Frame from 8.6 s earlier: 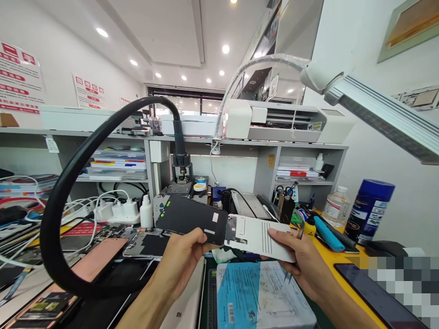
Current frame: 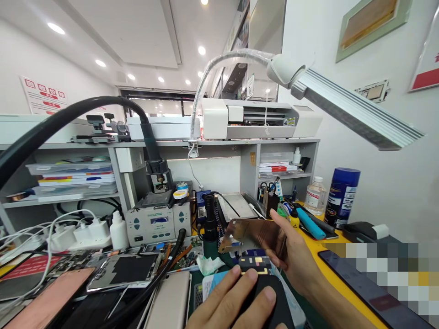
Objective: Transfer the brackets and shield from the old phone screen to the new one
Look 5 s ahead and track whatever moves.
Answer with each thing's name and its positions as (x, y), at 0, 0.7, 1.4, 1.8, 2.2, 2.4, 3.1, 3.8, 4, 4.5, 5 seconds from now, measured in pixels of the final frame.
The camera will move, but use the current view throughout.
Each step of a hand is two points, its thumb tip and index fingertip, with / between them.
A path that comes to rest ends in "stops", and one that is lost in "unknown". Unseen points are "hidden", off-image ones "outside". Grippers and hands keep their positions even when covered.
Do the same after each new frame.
black phone screen panel: hidden hidden hidden (170, 245) (172, 243) (172, 244) (174, 241) (177, 242) (179, 238) (194, 245) (178, 249)
metal screen shield plate: (254, 237) (245, 234) (246, 238) (246, 244) (246, 247) (246, 248) (243, 245) (232, 227) (227, 214) (241, 232) (259, 243)
metal tweezers: hidden hidden (279, 229) (274, 233) (275, 248) (276, 260) (278, 271) (278, 258) (266, 273) (260, 268) (264, 271)
right hand: (269, 210)/(270, 246) (265, 212)/(270, 249) (259, 215)/(262, 246) (251, 229)/(258, 245) (249, 231)/(258, 250) (249, 233)/(256, 250) (251, 230)/(256, 253) (260, 225)/(257, 256) (247, 234)/(247, 271) (233, 258)/(230, 249) (236, 268)/(249, 279)

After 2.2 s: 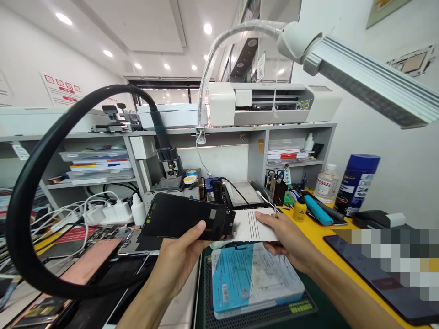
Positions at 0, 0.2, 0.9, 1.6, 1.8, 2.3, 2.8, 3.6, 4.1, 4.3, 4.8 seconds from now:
black phone screen panel: (184, 218) (184, 219) (186, 218) (188, 219) (190, 217) (203, 223) (189, 224) stops
metal screen shield plate: (251, 227) (251, 227) (248, 224) (238, 209) (233, 198) (246, 212) (262, 222) (262, 225) stops
metal tweezers: (279, 228) (279, 239) (280, 247) (281, 235) (268, 248) (263, 243) (266, 246) (268, 250) stops
left hand: (207, 218)/(213, 217) (207, 218)/(212, 216) (201, 216)/(201, 209) (195, 218)/(199, 211) (192, 218)/(195, 210) (206, 223)/(208, 216) (201, 220)/(199, 208) (201, 222)/(191, 207) stops
right hand: (254, 213)/(262, 229) (254, 214)/(260, 229) (256, 212)/(260, 231) (264, 207)/(260, 233) (251, 214)/(250, 246) (238, 234)/(235, 227) (240, 241)/(253, 251) (241, 243)/(250, 251) (242, 246)/(246, 250) (244, 246)/(250, 252) (247, 248)/(257, 253)

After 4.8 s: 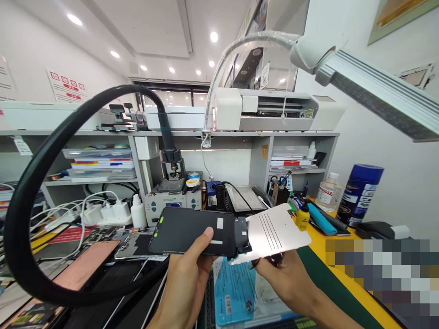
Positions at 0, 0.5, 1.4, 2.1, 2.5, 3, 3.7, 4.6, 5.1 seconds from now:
black phone screen panel: (193, 232) (189, 231) (155, 237) (186, 235) (191, 296) outside (205, 300) (196, 316) outside
metal screen shield plate: (272, 234) (271, 237) (258, 226) (251, 232) (249, 255) (252, 281) (253, 280) (248, 275) (249, 278)
metal tweezers: (276, 260) (274, 262) (276, 244) (285, 238) (287, 247) (286, 257) (282, 264) stops
left hand: (207, 228)/(195, 212) (205, 227)/(195, 210) (200, 224)/(190, 211) (203, 226)/(205, 223) (193, 251)/(195, 251) (197, 276)/(203, 284) (201, 254)/(207, 263) (197, 276)/(204, 285) (204, 297)/(205, 304)
right hand: (254, 256)/(264, 263) (249, 257)/(247, 260) (254, 233)/(253, 219) (268, 234)/(259, 231) (270, 247)/(260, 247) (270, 265)/(298, 271) (275, 278)/(296, 271) (269, 273)/(289, 275) (272, 275)/(292, 277)

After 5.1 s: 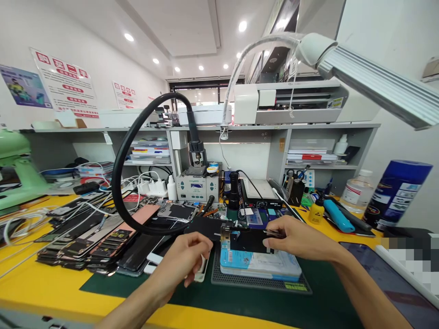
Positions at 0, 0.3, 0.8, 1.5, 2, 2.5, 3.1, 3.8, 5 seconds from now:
black phone screen panel: (204, 228) (204, 228) (206, 224) (204, 225) (203, 225) (203, 225) (211, 223) (203, 228) (218, 204)
metal tweezers: (274, 234) (274, 234) (273, 233) (269, 235) (265, 234) (264, 234) (265, 234) hidden (272, 267)
left hand: (212, 242)/(213, 247) (234, 226)/(235, 226) (238, 230)/(237, 227) (234, 236)/(231, 241) (231, 237)/(229, 243) (231, 237)/(230, 243) (217, 241)/(219, 231) (200, 238)/(201, 242) (215, 215)/(213, 222)
right hand: (265, 241)/(283, 246) (264, 240)/(276, 251) (263, 238)/(279, 246) (258, 239)/(273, 246) (255, 237)/(272, 244) (254, 237)/(274, 243) (251, 236)/(262, 247) unknown

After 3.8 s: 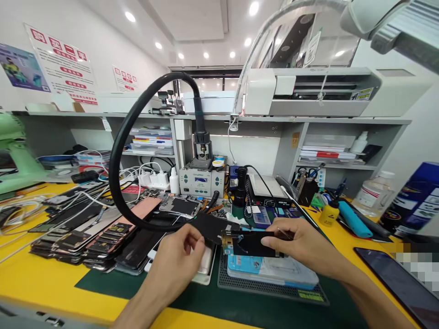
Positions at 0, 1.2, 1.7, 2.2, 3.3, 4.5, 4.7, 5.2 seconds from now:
black phone screen panel: (209, 227) (227, 202) (228, 203) (227, 201) (240, 195) (245, 199) (245, 200) (241, 200)
metal screen shield plate: hidden (259, 237) (251, 238) (248, 237) (251, 229) (252, 234) (253, 235) (252, 240)
metal tweezers: hidden (286, 274) (290, 254) (268, 263) (277, 237) (279, 236) (281, 238) (285, 238)
left hand: (206, 238)/(207, 241) (224, 213)/(221, 221) (224, 214)/(222, 222) (223, 212)/(219, 222) (234, 199)/(235, 205) (233, 221)/(246, 208) (232, 223)/(245, 208) (233, 219)/(240, 206)

